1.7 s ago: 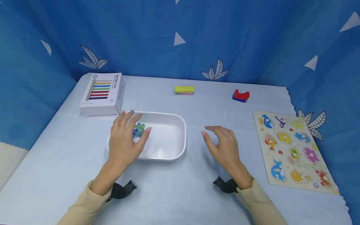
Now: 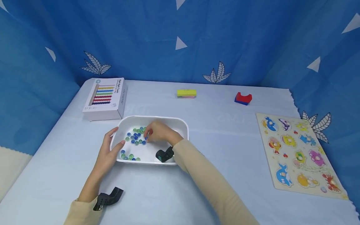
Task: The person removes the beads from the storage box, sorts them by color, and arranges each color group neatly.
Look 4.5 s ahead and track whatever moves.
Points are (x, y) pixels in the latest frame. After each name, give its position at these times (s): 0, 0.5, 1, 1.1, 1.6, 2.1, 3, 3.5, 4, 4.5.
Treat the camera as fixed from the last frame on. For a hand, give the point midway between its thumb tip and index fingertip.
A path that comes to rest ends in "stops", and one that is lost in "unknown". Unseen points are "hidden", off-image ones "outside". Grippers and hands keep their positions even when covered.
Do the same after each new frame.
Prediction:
blue glass bead: (146, 138) (147, 138) (179, 127) (191, 126) (200, 135) stops
blue glass bead: hidden hidden hidden hidden hidden hidden hidden (140, 135) (173, 121) (208, 136)
right hand: (144, 140) (146, 141) (178, 128) (189, 127) (200, 138) (200, 138) (138, 134) (138, 136) (171, 123) (208, 138)

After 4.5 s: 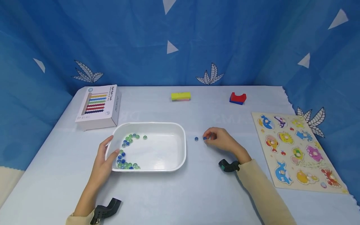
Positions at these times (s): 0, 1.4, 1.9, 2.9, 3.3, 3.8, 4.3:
blue glass bead: hidden hidden (127, 142) (166, 123) (217, 132) (211, 138) (211, 138)
right hand: (205, 140) (150, 131) (125, 144) (165, 125) (217, 133) (211, 140) (211, 139)

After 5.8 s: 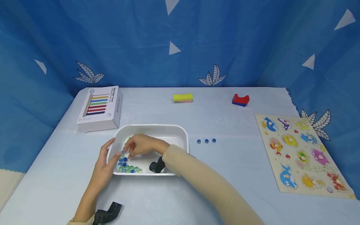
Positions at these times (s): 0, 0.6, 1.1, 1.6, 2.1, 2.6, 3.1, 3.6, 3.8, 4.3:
blue glass bead: hidden (122, 161) (132, 141) (214, 128) (222, 140) stops
right hand: (125, 157) (121, 164) (131, 143) (212, 130) (222, 142) (223, 142) (222, 142) (225, 133) (219, 127) (187, 132)

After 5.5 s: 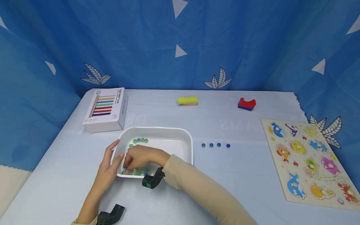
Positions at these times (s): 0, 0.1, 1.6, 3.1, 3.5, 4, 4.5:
blue glass bead: (125, 168) (125, 163) (236, 146) hidden (236, 146) stops
blue glass bead: hidden hidden (130, 150) (130, 150) (130, 150) (126, 153) (178, 128)
right hand: (123, 172) (124, 166) (236, 148) (191, 121) (132, 146) (125, 155) (177, 130)

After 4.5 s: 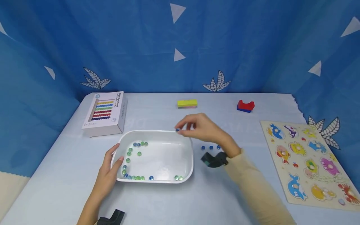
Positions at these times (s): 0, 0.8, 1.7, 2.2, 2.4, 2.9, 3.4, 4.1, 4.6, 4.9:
blue glass bead: (178, 130) (245, 149) stops
blue glass bead: (138, 145) (138, 145) (138, 145) (138, 145) (138, 144) (138, 143) (138, 145) (192, 141) (204, 156) (202, 157)
right hand: (177, 133) (245, 152) (240, 141) (158, 131) (136, 143) (134, 145) (134, 147) (190, 143) (202, 159) (202, 160)

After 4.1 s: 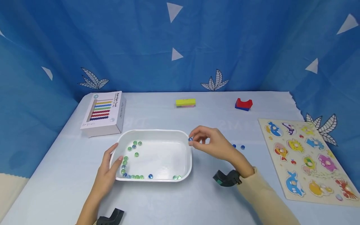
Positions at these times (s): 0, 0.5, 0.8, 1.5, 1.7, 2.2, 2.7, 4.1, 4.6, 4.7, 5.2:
blue glass bead: (190, 139) (202, 154) stops
blue glass bead: (134, 146) (134, 146) (134, 146) (134, 146) (134, 146) (134, 147) (133, 149) (211, 156) stops
right hand: (188, 142) (201, 158) (200, 158) (177, 133) (148, 137) (130, 149) (130, 152) (211, 159) stops

